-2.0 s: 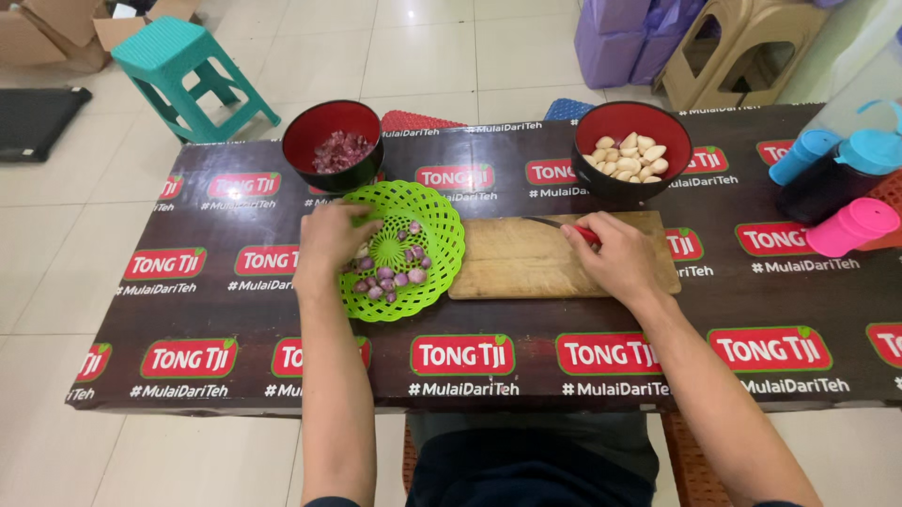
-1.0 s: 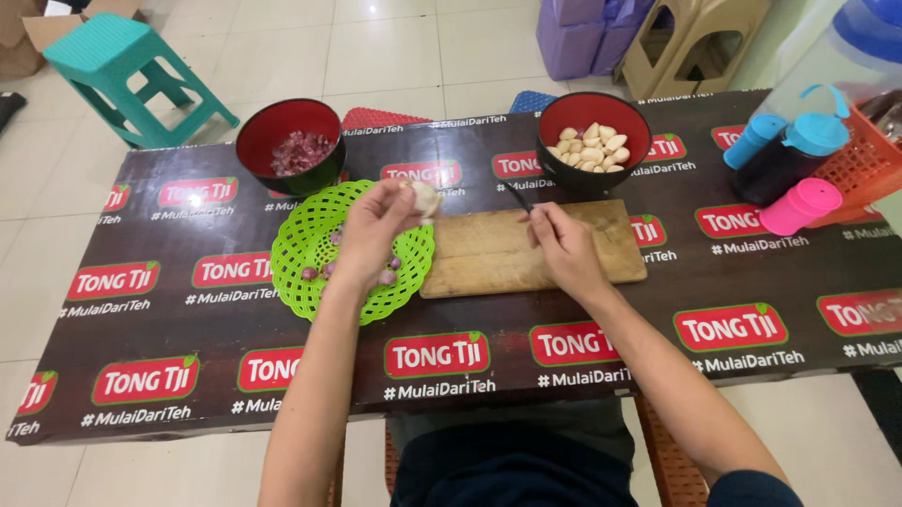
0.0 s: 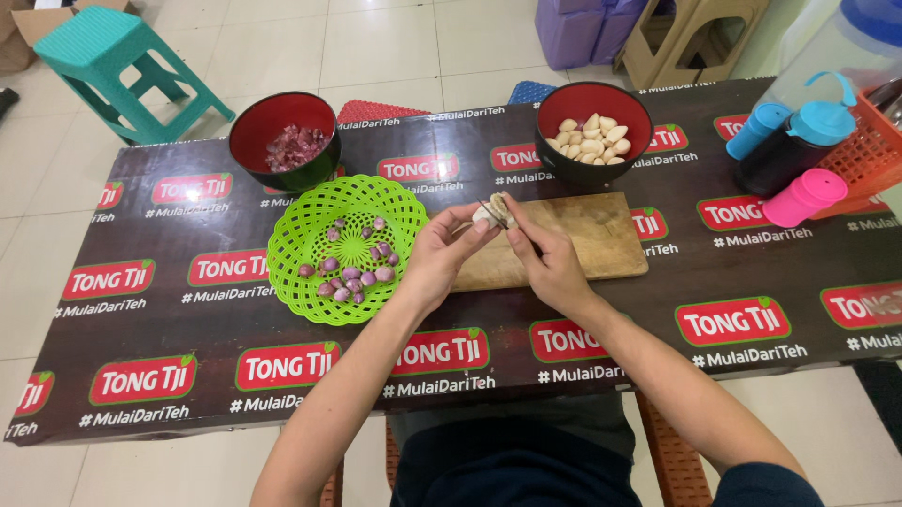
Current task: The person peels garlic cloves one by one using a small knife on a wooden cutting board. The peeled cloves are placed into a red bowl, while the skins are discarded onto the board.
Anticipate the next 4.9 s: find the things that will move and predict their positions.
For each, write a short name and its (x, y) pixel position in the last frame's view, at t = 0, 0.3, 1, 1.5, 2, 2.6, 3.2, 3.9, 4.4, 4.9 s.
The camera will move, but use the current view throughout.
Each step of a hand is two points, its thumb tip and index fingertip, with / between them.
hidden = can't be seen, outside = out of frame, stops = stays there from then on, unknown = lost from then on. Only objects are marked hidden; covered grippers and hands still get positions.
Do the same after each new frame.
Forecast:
small red-handled knife: (496, 218) (498, 216) (490, 221) (496, 226) (516, 222) (536, 226) (551, 227) (616, 215) (627, 221) (611, 262)
garlic bulb piece with dry stem: (496, 210) (495, 206) (484, 205) (488, 209) (512, 209) (536, 217) (550, 215) (613, 201) (629, 204) (603, 226)
pale garlic clove: hidden hidden hidden hidden hidden (514, 224) (528, 224) (555, 245) (550, 251) hidden
left hand: (486, 222)/(486, 204) (487, 227)/(483, 206) (478, 221)/(478, 197) (476, 217)/(486, 203) (505, 222)/(507, 197) (523, 231)/(520, 207) (533, 232)/(537, 212) (559, 252)/(569, 231) (536, 256)/(553, 245) (555, 257)/(552, 210)
right hand: (512, 235)/(502, 202) (512, 229)/(502, 198) (493, 228)/(483, 194) (500, 234)/(492, 200) (531, 235)/(524, 205) (540, 237)/(532, 205) (553, 232)/(552, 257) (618, 214)/(607, 241) (632, 224)/(622, 207) (618, 237)/(594, 249)

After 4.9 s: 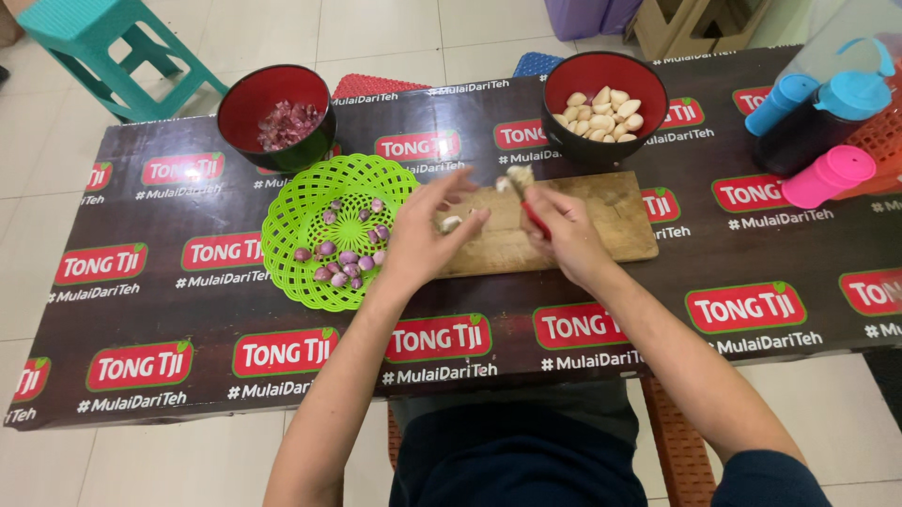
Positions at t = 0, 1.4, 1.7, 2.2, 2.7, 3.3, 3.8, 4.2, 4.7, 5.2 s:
small red-handled knife: (531, 213) (506, 230) (515, 234) (516, 239) (511, 232) (510, 235) (483, 240) stops
garlic bulb piece with dry stem: (519, 179) (278, 172) (267, 192) hidden hidden hidden hidden hidden hidden hidden
pale garlic clove: hidden (451, 261) (451, 261) (451, 261) (461, 246) (464, 237) (465, 221) (458, 224) (461, 234) (457, 228)
left hand: (480, 217)/(470, 171) (273, 189)/(269, 183) (252, 189)/(252, 188) (463, 260)/(467, 235) (470, 260)/(479, 232) (471, 247)/(457, 219) (466, 238)/(464, 219) (458, 237)/(433, 209) (461, 236)/(450, 211) (451, 231)/(450, 211)
right hand: (535, 188)/(514, 203) (506, 241)/(520, 234) (510, 243)/(527, 237) (508, 246)/(522, 243) (506, 238)/(514, 237) (510, 220)/(492, 227) (485, 248)/(474, 215) (477, 256)/(464, 221) (478, 244)/(462, 220) (484, 244)/(466, 220)

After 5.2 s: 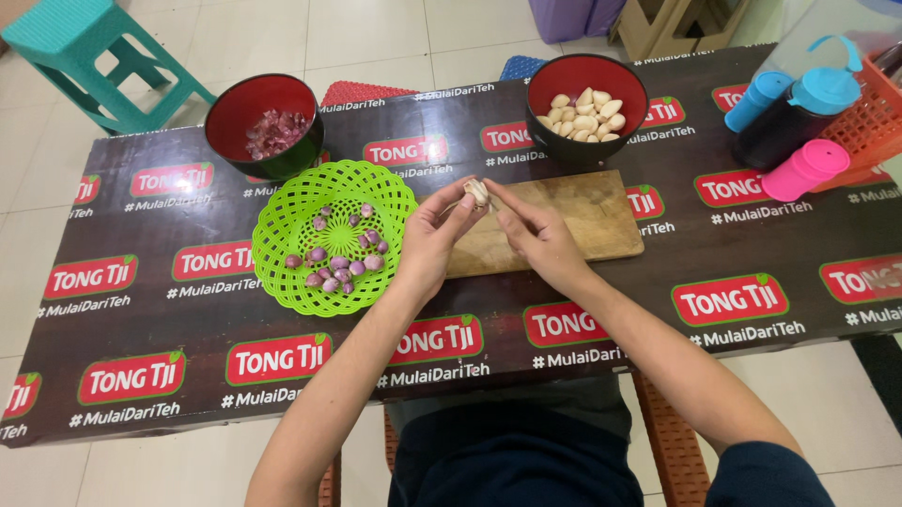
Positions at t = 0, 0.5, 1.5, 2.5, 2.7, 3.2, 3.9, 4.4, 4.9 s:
pale garlic clove: (478, 192) (476, 196) (446, 183) (468, 194) stops
left hand: (473, 198)/(474, 177) (475, 200)/(472, 180) (435, 182)/(435, 163) (466, 196)/(467, 174) (465, 196)/(468, 172) (472, 200)/(467, 173) (476, 204)/(466, 174) (464, 198)/(462, 168) (466, 199)/(466, 172)

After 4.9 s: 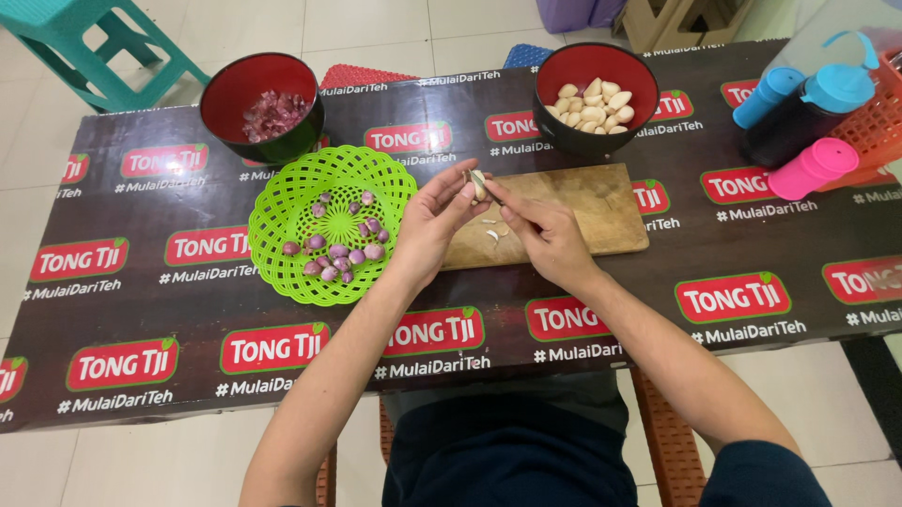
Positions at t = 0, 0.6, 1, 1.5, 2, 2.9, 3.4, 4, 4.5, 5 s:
small red-handled knife: (500, 203) (501, 202) (496, 205) (502, 203) (501, 205) (511, 191) (510, 199) (521, 204) (532, 183) (520, 211)
pale garlic clove: (478, 184) (479, 184) (481, 183) (482, 186) (482, 180) (468, 188) (471, 183) (450, 166) (465, 171) (504, 210)
left hand: (472, 188)/(473, 161) (473, 188)/(474, 159) (470, 190)/(471, 159) (472, 189)/(476, 160) (471, 187)/(477, 167) (477, 207)/(475, 178) (487, 202)/(467, 172) (445, 171)/(442, 153) (467, 186)/(452, 157) (495, 215)/(488, 196)
right hand: (502, 212)/(485, 185) (501, 211)/(486, 182) (501, 219)/(486, 187) (504, 211)/(487, 184) (506, 214)/(493, 178) (515, 198)/(497, 178) (513, 207)/(495, 173) (505, 211)/(505, 205) (532, 188)/(517, 158) (490, 221)/(494, 187)

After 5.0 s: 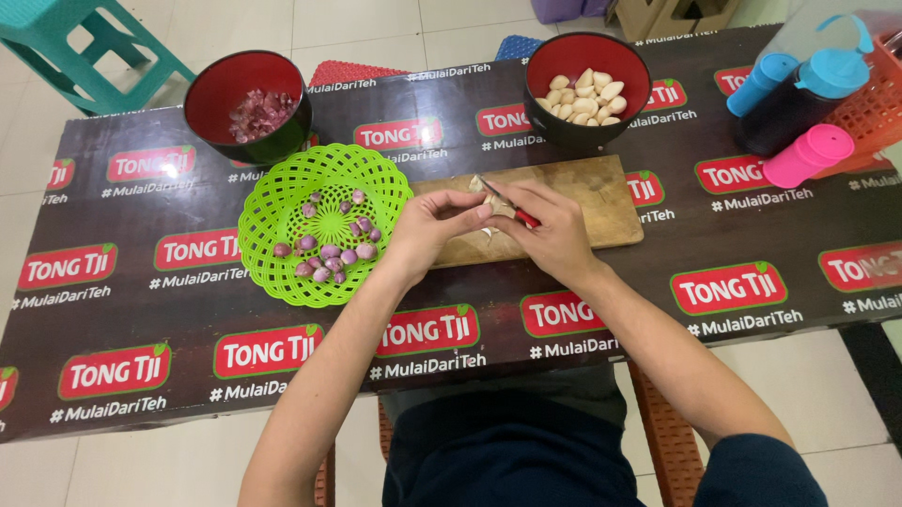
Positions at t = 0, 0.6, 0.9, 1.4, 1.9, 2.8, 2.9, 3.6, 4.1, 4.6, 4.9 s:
small red-handled knife: (512, 207) (544, 185) (567, 167) (533, 182) (506, 190) (489, 206) (484, 205) (490, 200) (488, 201) (495, 196) (509, 194)
pale garlic clove: (496, 206) (463, 178) (510, 179) (480, 200) (456, 176) (467, 182) (461, 185) (462, 181) (462, 180) (459, 175) (458, 172)
left hand: (487, 211)/(480, 192) (462, 182)/(464, 171) (444, 210)/(442, 201) (488, 208)/(489, 190) (463, 189)/(450, 146) (467, 192)/(454, 157) (467, 196)/(456, 165) (463, 186)/(450, 153) (467, 189)/(453, 159) (454, 178)/(446, 150) (453, 177)/(447, 149)
right hand: (482, 217)/(485, 183) (512, 184)/(497, 171) (524, 175)/(517, 166) (496, 203)/(498, 199) (509, 192)/(484, 169) (490, 213)/(475, 172) (486, 212)/(465, 178) (496, 206)/(476, 178) (488, 208)/(468, 177) (499, 205)/(482, 172) (492, 195)/(484, 164)

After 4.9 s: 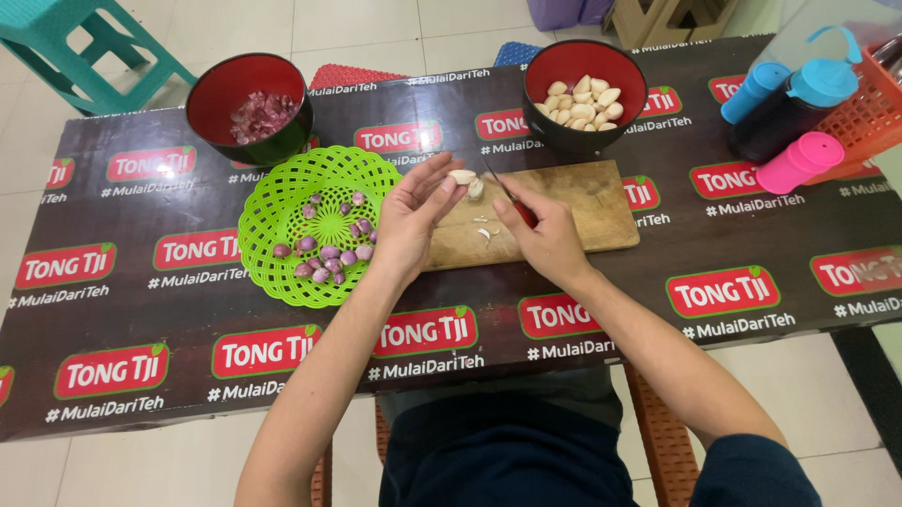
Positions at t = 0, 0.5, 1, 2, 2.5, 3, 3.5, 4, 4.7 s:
small red-handled knife: (512, 199) (493, 205) (494, 204) (491, 205) (501, 194) (489, 206) (492, 204) (503, 190) (505, 186)
left hand: (456, 182)/(449, 154) (459, 184)/(459, 168) (463, 185)/(459, 167) (474, 195)/(465, 173) (470, 195)/(462, 169) (466, 192)/(455, 161) (464, 193)/(457, 160) (466, 190)/(463, 155) (451, 181)/(452, 151)
right hand: (495, 199)/(487, 168) (495, 217)/(482, 180) (497, 214)/(482, 180) (495, 216)/(477, 187) (504, 201)/(487, 175) (490, 216)/(470, 185) (495, 211)/(477, 184) (508, 198)/(488, 170) (505, 193)/(495, 171)

